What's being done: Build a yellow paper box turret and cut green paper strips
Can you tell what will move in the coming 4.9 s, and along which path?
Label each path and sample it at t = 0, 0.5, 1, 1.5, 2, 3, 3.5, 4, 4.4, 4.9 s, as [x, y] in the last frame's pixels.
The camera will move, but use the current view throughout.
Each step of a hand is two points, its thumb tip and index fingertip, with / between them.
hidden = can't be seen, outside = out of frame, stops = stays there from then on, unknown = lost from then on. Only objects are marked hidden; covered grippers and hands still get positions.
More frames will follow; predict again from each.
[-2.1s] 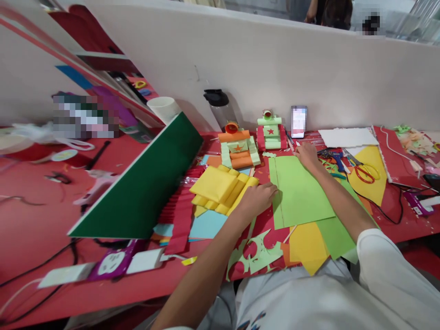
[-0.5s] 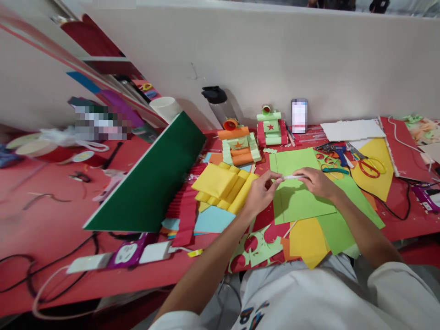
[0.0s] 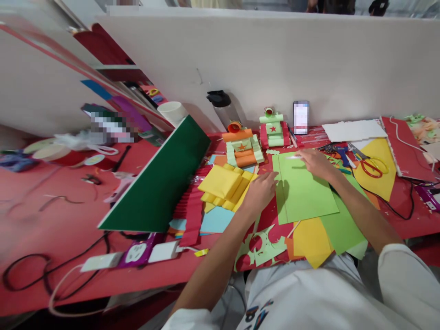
light green paper sheet: [302, 189] [302, 183] [299, 182] [299, 180] [303, 179] [308, 157] [302, 137] [283, 141] [287, 142] [291, 147]
red and yellow handled scissors: [367, 164] [367, 164] [367, 164] [367, 164] [367, 164] [363, 158] [372, 153] [351, 163] [325, 176] [321, 177]
white pen: [296, 157] [304, 148] [304, 148] [304, 148] hidden hidden hidden hidden hidden hidden
left hand: [274, 180]/[278, 175] [282, 185]/[282, 171] [283, 179]/[277, 168] [284, 179]/[278, 170] [293, 183]/[291, 174] [293, 171]/[287, 148] [301, 164]/[291, 142] [291, 155]/[286, 145] [297, 162]/[289, 145] [300, 165]/[291, 146]
right hand: [301, 158]/[293, 157] [298, 195]/[292, 180] [295, 196]/[291, 180] [294, 194]/[291, 179] [295, 194]/[292, 173] [363, 161]/[365, 153] [371, 158]/[375, 150] unknown

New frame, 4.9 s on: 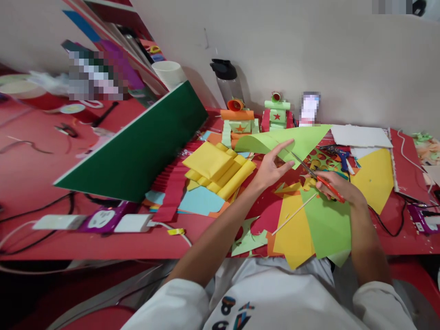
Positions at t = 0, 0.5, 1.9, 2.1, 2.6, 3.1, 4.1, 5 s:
light green paper sheet: [292, 141] [293, 143] [292, 144] [292, 143] [292, 143] [293, 143] [297, 144] [302, 145]

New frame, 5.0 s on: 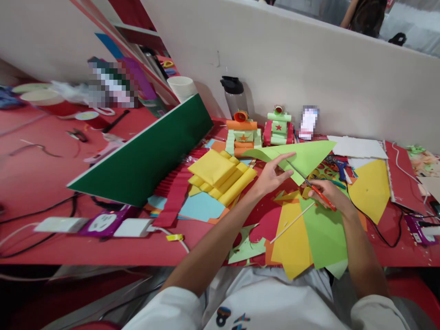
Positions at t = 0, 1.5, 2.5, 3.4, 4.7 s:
light green paper sheet: [301, 155] [304, 156] [308, 161] [311, 160] [313, 162]

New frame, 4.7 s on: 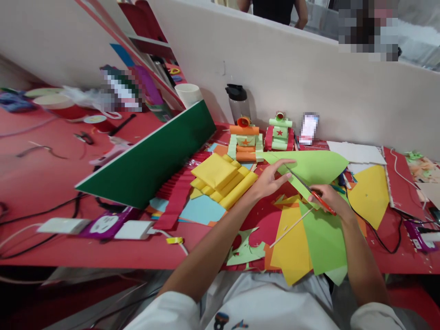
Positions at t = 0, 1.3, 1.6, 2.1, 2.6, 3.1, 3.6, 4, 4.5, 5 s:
light green paper sheet: [313, 167] [298, 164] [297, 163] [298, 163] [299, 163] [302, 164] [301, 166] [301, 168] [294, 165] [293, 151]
left hand: [294, 174]/[295, 162] [291, 171]/[292, 162] [293, 175]/[295, 163] [293, 176]/[296, 163] [290, 171]/[292, 161] [293, 176]/[296, 163] [289, 171]/[292, 161] [288, 172]/[292, 160] [285, 172]/[290, 157] [290, 172]/[293, 155]
right hand: [305, 198]/[308, 200] [304, 198]/[306, 197] [301, 199]/[302, 196] [303, 197]/[304, 199] [303, 199]/[304, 198] [300, 197]/[300, 196] [303, 197]/[303, 197] [297, 197]/[300, 197] [292, 193]/[298, 195] [304, 197]/[311, 199]

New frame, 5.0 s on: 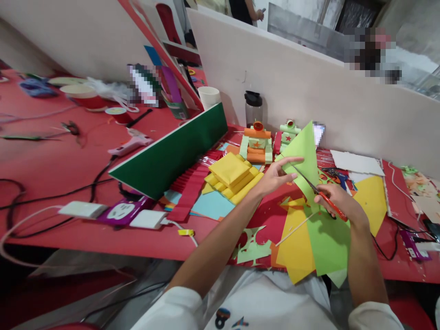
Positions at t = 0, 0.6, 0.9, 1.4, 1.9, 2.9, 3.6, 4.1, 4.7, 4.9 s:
light green paper sheet: [304, 156] [319, 166] [323, 167] [322, 166] [321, 169] [320, 172] [323, 176] [320, 176] stops
red and yellow handled scissors: [320, 193] [317, 196] [314, 195] [313, 194] [314, 196] [312, 198] stops
left hand: [301, 175]/[303, 160] [301, 177]/[301, 163] [303, 181]/[303, 165] [303, 180]/[301, 163] [297, 180]/[302, 169] [296, 186]/[304, 173] [298, 192]/[305, 178] stops
right hand: [311, 199]/[317, 202] [309, 201]/[313, 202] [305, 200]/[309, 201] [304, 198]/[307, 201] [305, 203]/[310, 204] [304, 206]/[306, 205] stops

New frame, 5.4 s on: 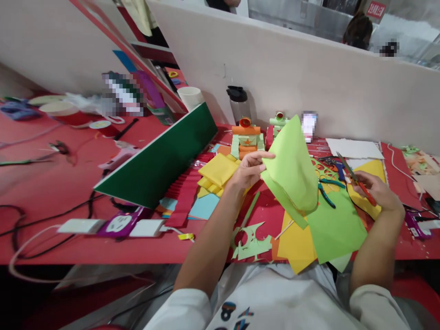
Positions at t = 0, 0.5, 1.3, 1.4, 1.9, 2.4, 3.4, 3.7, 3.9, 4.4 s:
light green paper sheet: [294, 169] [294, 175] [312, 181] [309, 188] [304, 185] stops
light green paper strip: [283, 199] [274, 223] [270, 188] [269, 188] [277, 187] [273, 193] [286, 202] [285, 205] [283, 202] [282, 203]
left hand: [268, 167]/[273, 158] [266, 163]/[266, 160] [255, 157]/[253, 140] [255, 157]/[251, 135] [272, 163]/[270, 147] [271, 154]/[266, 147] [277, 182]/[285, 179] [277, 181]/[283, 179] [275, 180]/[284, 174] [276, 180]/[282, 170]
right hand: [349, 187]/[346, 179] [352, 183]/[356, 179] [319, 173]/[321, 160] [315, 178]/[318, 163] [283, 193]/[280, 178] [276, 196]/[279, 187] [281, 193]/[285, 186] [280, 198]/[280, 185] [279, 202]/[278, 183] [277, 197]/[278, 179]

